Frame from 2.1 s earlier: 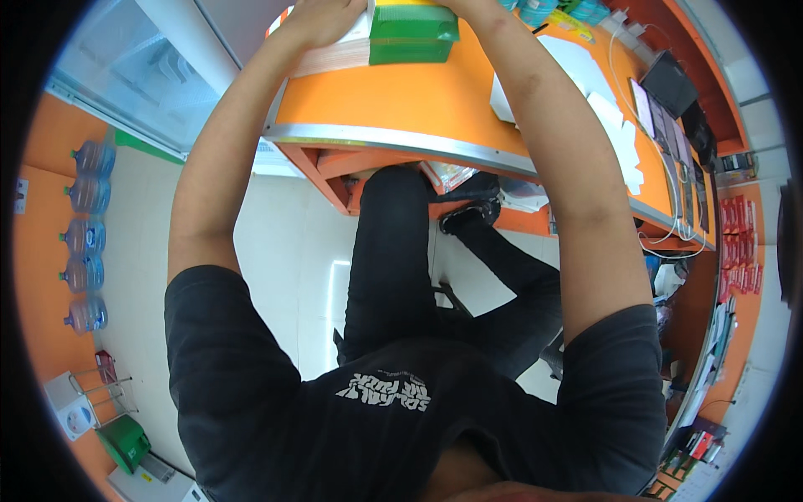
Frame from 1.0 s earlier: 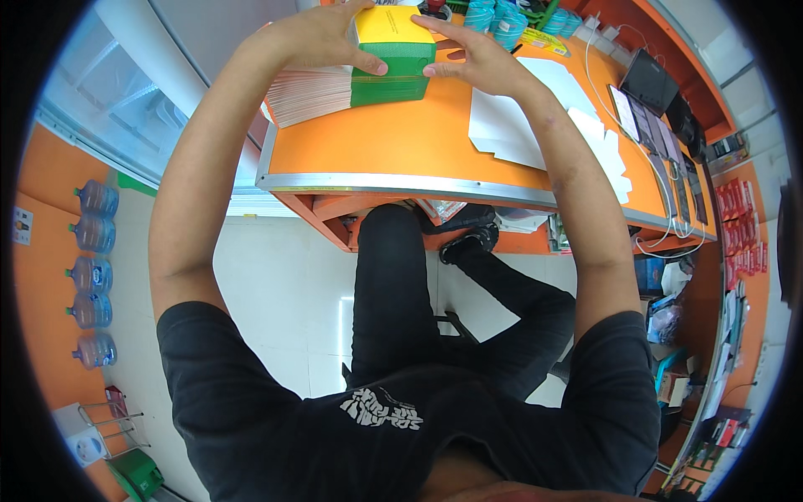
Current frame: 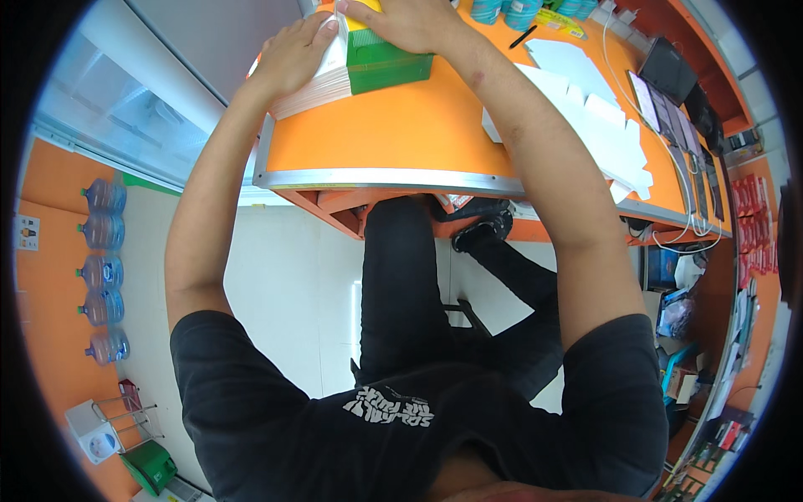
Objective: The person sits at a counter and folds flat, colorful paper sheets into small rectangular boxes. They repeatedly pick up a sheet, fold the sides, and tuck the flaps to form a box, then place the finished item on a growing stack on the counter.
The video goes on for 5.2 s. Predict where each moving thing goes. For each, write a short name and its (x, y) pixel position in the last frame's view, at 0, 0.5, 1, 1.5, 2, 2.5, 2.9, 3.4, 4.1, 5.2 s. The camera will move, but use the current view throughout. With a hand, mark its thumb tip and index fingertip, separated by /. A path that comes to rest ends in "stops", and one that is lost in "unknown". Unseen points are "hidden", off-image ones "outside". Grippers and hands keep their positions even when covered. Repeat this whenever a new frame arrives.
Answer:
stack of nested green, yellow and white paper boxes: (350, 55) (376, 33) stops
foldable printed paper box sheet: (565, 128) (565, 128) (576, 113) (618, 334) (581, 301) (578, 312) (591, 289) (560, 287) (558, 291) (577, 259)
right hand: (339, 4)/outside (561, 44)/(552, 22) (533, 101)/(530, 93) (608, 315)/(619, 303) (583, 278)/(590, 273) (569, 272)/(577, 270) (565, 259)/(574, 259) (562, 270)/(569, 267) (554, 277)/(564, 268) (555, 281)/(572, 284)

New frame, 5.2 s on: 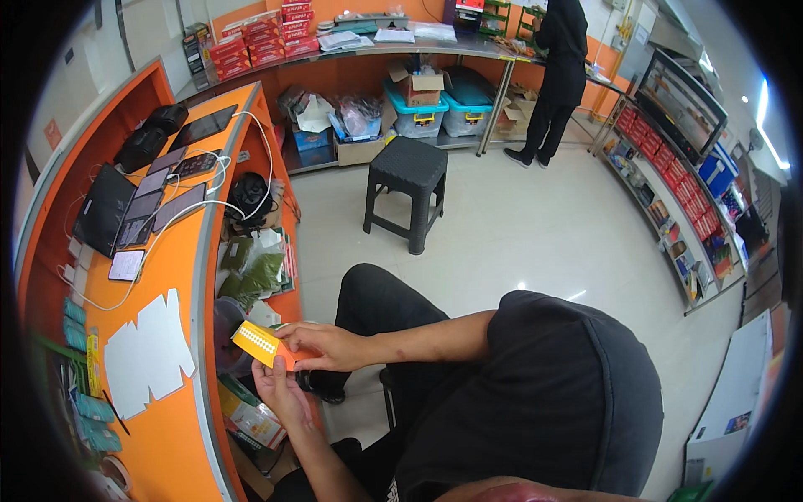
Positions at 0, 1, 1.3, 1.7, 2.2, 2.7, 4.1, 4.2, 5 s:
foldable printed paper box sheet: (271, 354) (271, 362) (270, 364) (265, 362) (262, 361) (257, 368) (269, 359) (268, 358) (291, 362)
left hand: (270, 359)/(265, 347) (270, 364)/(265, 359) (273, 363)/(270, 355) (266, 372)/(256, 358) (262, 371)/(258, 359) (271, 369)/(267, 364) (307, 366)/(292, 356) (313, 366)/(296, 355) (294, 346)/(292, 334)
right hand: (299, 370)/(299, 350) (281, 345)/(276, 339) (274, 344)/(272, 346) (274, 354)/(271, 349) (274, 361)/(273, 355) (278, 367)/(279, 362) (281, 347)/(285, 344) (280, 344)/(285, 344) (291, 340)/(287, 336)

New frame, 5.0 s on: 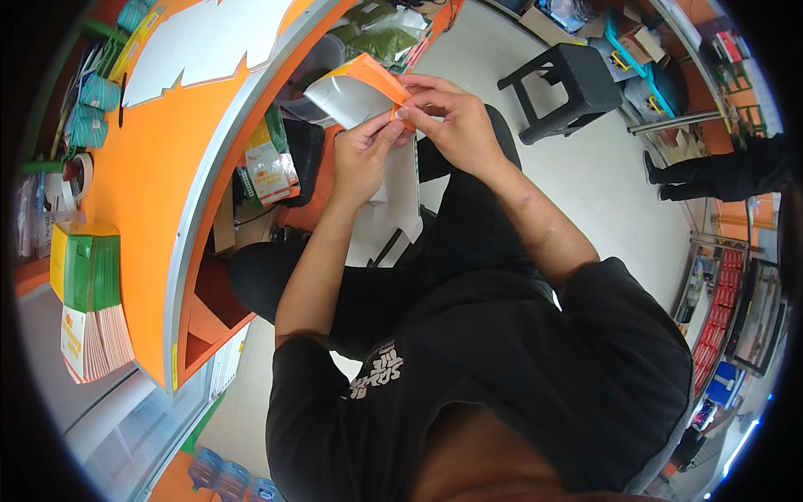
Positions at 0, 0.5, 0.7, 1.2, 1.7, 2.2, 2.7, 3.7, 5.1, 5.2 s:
foldable printed paper box sheet: (380, 132) (364, 117) (362, 121) (387, 173) (351, 149) (356, 144) (347, 155) (342, 149) (367, 176) (364, 176)
left hand: (398, 119)/(403, 107) (378, 118)/(385, 110) (362, 121)/(376, 118) (375, 135)/(395, 124) (368, 137)/(374, 130) (354, 135)/(354, 128) (360, 145)/(360, 129) (373, 140)/(366, 133) (353, 143)/(351, 132) (351, 143)/(347, 131)
right hand: (405, 111)/(401, 104) (392, 123)/(389, 109) (397, 154)/(379, 118) (412, 141)/(412, 92) (393, 170)/(398, 118) (399, 129)/(401, 124) (389, 140)/(389, 132) (384, 153)/(385, 123) (375, 146)/(373, 139) (371, 149)/(369, 142)

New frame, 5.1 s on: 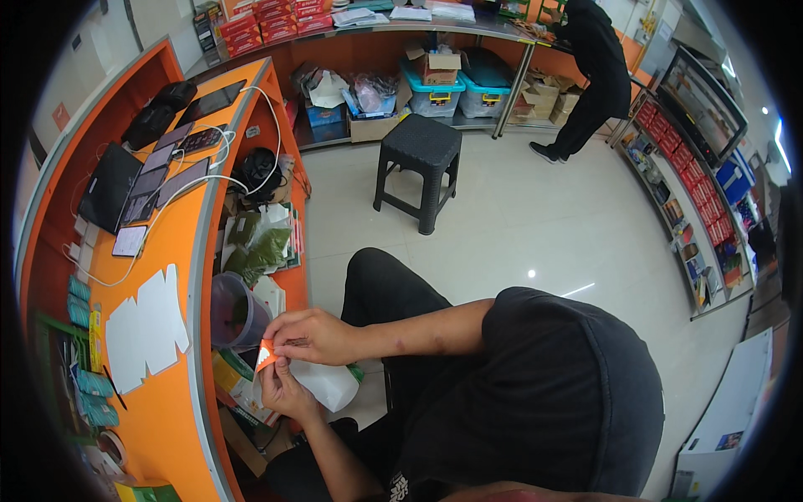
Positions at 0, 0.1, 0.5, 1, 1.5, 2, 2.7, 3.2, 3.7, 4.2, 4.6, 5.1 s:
foldable printed paper box sheet: (299, 374) (297, 375) (287, 375) (304, 352) (338, 343) (285, 338) (277, 328) (281, 329) (282, 335) (279, 334) (277, 336) (285, 341)
left hand: (277, 357)/(272, 349) (275, 357)/(269, 350) (274, 354)/(266, 345) (320, 352)/(305, 332) (332, 365)/(315, 358) (267, 355)/(267, 355) (285, 349)/(277, 338) (286, 353)/(281, 339) (288, 354)/(285, 342) (287, 356)/(283, 344) (286, 356)/(281, 344) (292, 360)/(288, 349)
right hand: (283, 355)/(281, 350) (282, 359)/(279, 354) (284, 356)/(275, 351) (285, 319)/(284, 312) (293, 350)/(288, 347) (290, 352)/(284, 346) (292, 339)/(288, 335) (292, 344)/(287, 339) (291, 343)/(285, 340) (294, 346)/(287, 343) (288, 344)/(282, 343) (297, 351)/(293, 345)

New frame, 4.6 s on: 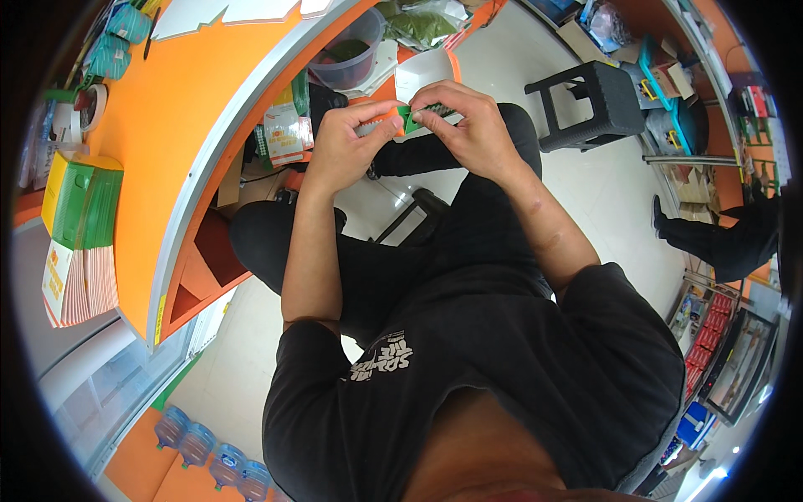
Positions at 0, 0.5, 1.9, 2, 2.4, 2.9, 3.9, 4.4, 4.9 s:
foldable printed paper box sheet: (413, 95) (411, 106) (401, 140) (401, 141) (414, 116) (400, 176) (416, 198) (304, 193) (42, 210)
left hand: (400, 120)/(401, 105) (402, 130)/(402, 116) (395, 130)/(400, 127) (393, 130)/(397, 128) (379, 102)/(363, 92) (353, 116)/(364, 118) (360, 120)/(383, 145) (168, 237)/(224, 157) unknown
right hand: (420, 113)/(414, 106) (414, 125)/(414, 117) (409, 135)/(414, 128) (407, 139)/(410, 132) (422, 107)/(415, 106) (413, 84)/(394, 98) (425, 95)/(412, 111) (389, 184)/(331, 156) unknown

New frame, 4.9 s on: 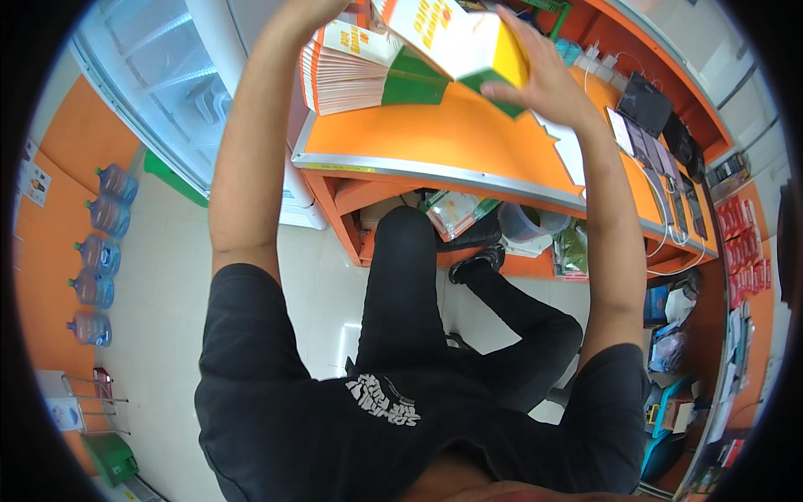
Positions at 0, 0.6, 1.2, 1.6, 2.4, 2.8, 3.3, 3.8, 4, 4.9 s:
stack of nested green, yellow and white paper boxes: (380, 73) (380, 73) (372, 85) (374, 84) (369, 79) (372, 83) (385, 89) (387, 87) (381, 94) (396, 76)
foldable printed paper box sheet: (454, 44) (378, 42) (370, 58) (377, 63) (376, 56) (376, 63) (389, 69) (389, 69) (381, 76) (400, 52)
left hand: outside (316, 29)/(308, 18) (368, 55)/(367, 41) (365, 56)/(366, 46) (377, 33)/(366, 20) (369, 41)/(359, 36) (378, 56)/(380, 50) (370, 57)/(364, 51) (360, 60)/(359, 52) (424, 5)/(429, 0)
right hand: (485, 92)/(499, 9) (379, 34)/(385, 21) (373, 45)/(382, 18) (372, 28)/(374, 24) (380, 30)/(382, 24) (381, 29)/(384, 33) (392, 37)/(411, 29) (374, 38)/(394, 33) (370, 43)/(389, 36) (586, 166)/(598, 170)

